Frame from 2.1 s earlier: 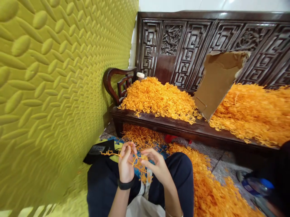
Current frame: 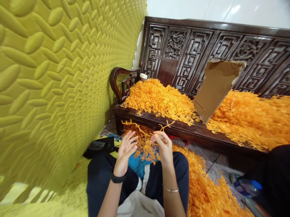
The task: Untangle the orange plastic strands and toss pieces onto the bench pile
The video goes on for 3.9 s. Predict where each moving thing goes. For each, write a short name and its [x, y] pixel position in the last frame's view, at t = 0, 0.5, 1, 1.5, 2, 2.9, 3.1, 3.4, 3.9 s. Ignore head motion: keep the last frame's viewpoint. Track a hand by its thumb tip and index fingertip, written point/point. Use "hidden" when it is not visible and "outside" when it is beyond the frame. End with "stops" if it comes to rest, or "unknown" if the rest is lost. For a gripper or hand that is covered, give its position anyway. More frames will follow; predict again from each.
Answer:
branching orange plastic strand: [149, 140] [145, 151] [133, 143] [142, 154] [130, 154] [141, 156] [150, 161] [154, 167] [119, 154]
small orange plastic piece: hidden hidden hidden [157, 148] [212, 109] hidden hidden hidden hidden
small orange plastic piece: hidden hidden hidden hidden hidden [160, 143] [173, 146] [187, 147] hidden
left hand: [135, 143]/[132, 133] [126, 140]/[149, 147] [135, 143]/[139, 147] [148, 157]/[149, 170] [138, 160]/[138, 171] [148, 164]/[149, 176] [159, 168]/[161, 181] [160, 176]/[160, 194] [130, 155]/[134, 163]
right hand: [155, 135]/[153, 134] [151, 168]/[149, 165] [159, 152]/[154, 147] [156, 146]/[157, 149] [192, 115]/[203, 108] [159, 145]/[159, 147] [174, 147]/[175, 147] [197, 148]/[197, 149] [170, 117]/[173, 111]

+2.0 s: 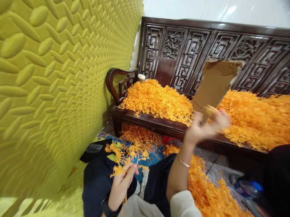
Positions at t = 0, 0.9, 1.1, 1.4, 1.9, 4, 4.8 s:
branching orange plastic strand: [128, 158] [139, 160] [149, 165] [153, 171] [116, 158] [118, 158] [137, 161]
small orange plastic piece: hidden [158, 146] [172, 148] [187, 149] hidden hidden hidden
left hand: [136, 165]/[136, 176] [147, 168]/[148, 180] [158, 173]/[161, 186] [159, 181]/[160, 199] [128, 159]/[132, 167] [129, 165]/[131, 172] [141, 168]/[144, 177]
right hand: [191, 117]/[202, 109] [158, 148]/[158, 150] [173, 149]/[174, 149] [197, 150]/[196, 151] [168, 118]/[172, 112] [167, 120]/[173, 109] [157, 139]/[156, 142]

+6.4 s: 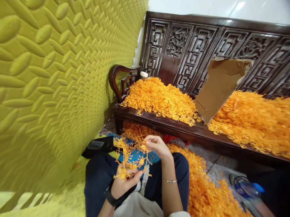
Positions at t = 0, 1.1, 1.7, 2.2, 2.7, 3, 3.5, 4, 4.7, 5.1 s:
branching orange plastic strand: [130, 159] [123, 159] [129, 161] [136, 163] [129, 162] [129, 158] [128, 160] [133, 165] [130, 158] [127, 158]
small orange plastic piece: [144, 147] [190, 90] hidden hidden hidden hidden hidden hidden hidden hidden
small orange plastic piece: hidden hidden hidden hidden hidden hidden [139, 159] [170, 135] hidden hidden
left hand: [141, 172]/[134, 186] [135, 168]/[129, 184] [140, 170]/[129, 186] [144, 169]/[143, 183] [138, 168]/[137, 178] [140, 165]/[141, 168] [140, 166]/[141, 172] [142, 168]/[144, 181] [139, 162]/[131, 175] [142, 167]/[134, 175]
right hand: [146, 142]/[144, 144] [185, 101]/[192, 94] [142, 155]/[141, 154] [162, 143]/[163, 146] [242, 104]/[232, 97] [158, 118]/[157, 116] [143, 160]/[144, 159] [173, 136]/[172, 138] [156, 129]/[154, 127] [135, 162]/[134, 159]

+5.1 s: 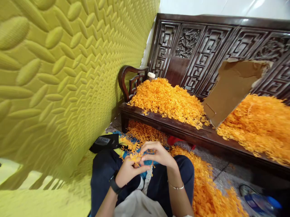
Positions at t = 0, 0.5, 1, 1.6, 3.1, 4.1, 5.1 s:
branching orange plastic strand: [134, 154] [141, 158] [135, 163] [135, 153] [124, 149] [132, 150] [131, 156]
small orange plastic piece: hidden [150, 147] [263, 139] hidden hidden hidden hidden
left hand: [148, 164]/[140, 171] [147, 160]/[146, 180] [139, 166]/[135, 188] [144, 154]/[137, 169] [132, 155]/[137, 158] [137, 157]/[137, 168] [136, 157]/[138, 158]
right hand: [142, 159]/[140, 155] [155, 143]/[155, 148] [269, 136]/[263, 145] [143, 153]/[142, 143] [244, 112]/[244, 111] [138, 151]/[138, 145] [139, 156]/[140, 153]

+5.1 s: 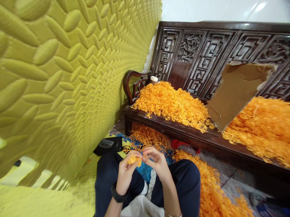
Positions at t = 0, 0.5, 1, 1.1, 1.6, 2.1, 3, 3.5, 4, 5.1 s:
branching orange plastic strand: [135, 159] [135, 157] [137, 160] [136, 158] [137, 155] [142, 158] [149, 162] [143, 160] [159, 165] [144, 158]
small orange plastic piece: hidden [148, 154] [236, 145] [236, 122] hidden hidden hidden hidden hidden hidden
left hand: [140, 160]/[141, 161] [141, 157]/[144, 162] [142, 164]/[143, 170] [142, 159]/[143, 166] [142, 154]/[141, 161] [150, 160]/[149, 169] [154, 164]/[152, 174] [150, 162]/[149, 169] [167, 167]/[171, 174] [151, 159]/[149, 167]
right hand: [143, 159]/[144, 156] [148, 155]/[149, 152] [239, 143]/[251, 147] [244, 119]/[249, 120] [154, 149]/[152, 141] [152, 154]/[153, 155] [164, 133]/[160, 130] [153, 153]/[153, 149] [178, 151]/[181, 152] [161, 125]/[157, 124]

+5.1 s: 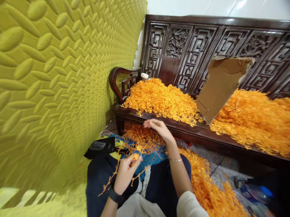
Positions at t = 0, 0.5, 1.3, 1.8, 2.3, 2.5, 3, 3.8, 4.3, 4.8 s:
branching orange plastic strand: [134, 158] [133, 155] [133, 160] [132, 158] [131, 163] [136, 165] [145, 168] [121, 157] [128, 154] [137, 147]
small orange plastic piece: hidden hidden hidden hidden hidden [149, 158] [162, 160] [188, 88] hidden hidden
left hand: [141, 158]/[140, 166] [140, 156]/[139, 163] [139, 164]/[139, 173] [139, 159]/[139, 166] [140, 162]/[139, 171] [144, 165]/[145, 174] [155, 172]/[156, 184] [126, 155]/[127, 157] [123, 149]/[130, 138] [116, 138]/[122, 128]
right hand: [150, 123]/[147, 122] [141, 147]/[141, 144] unknown

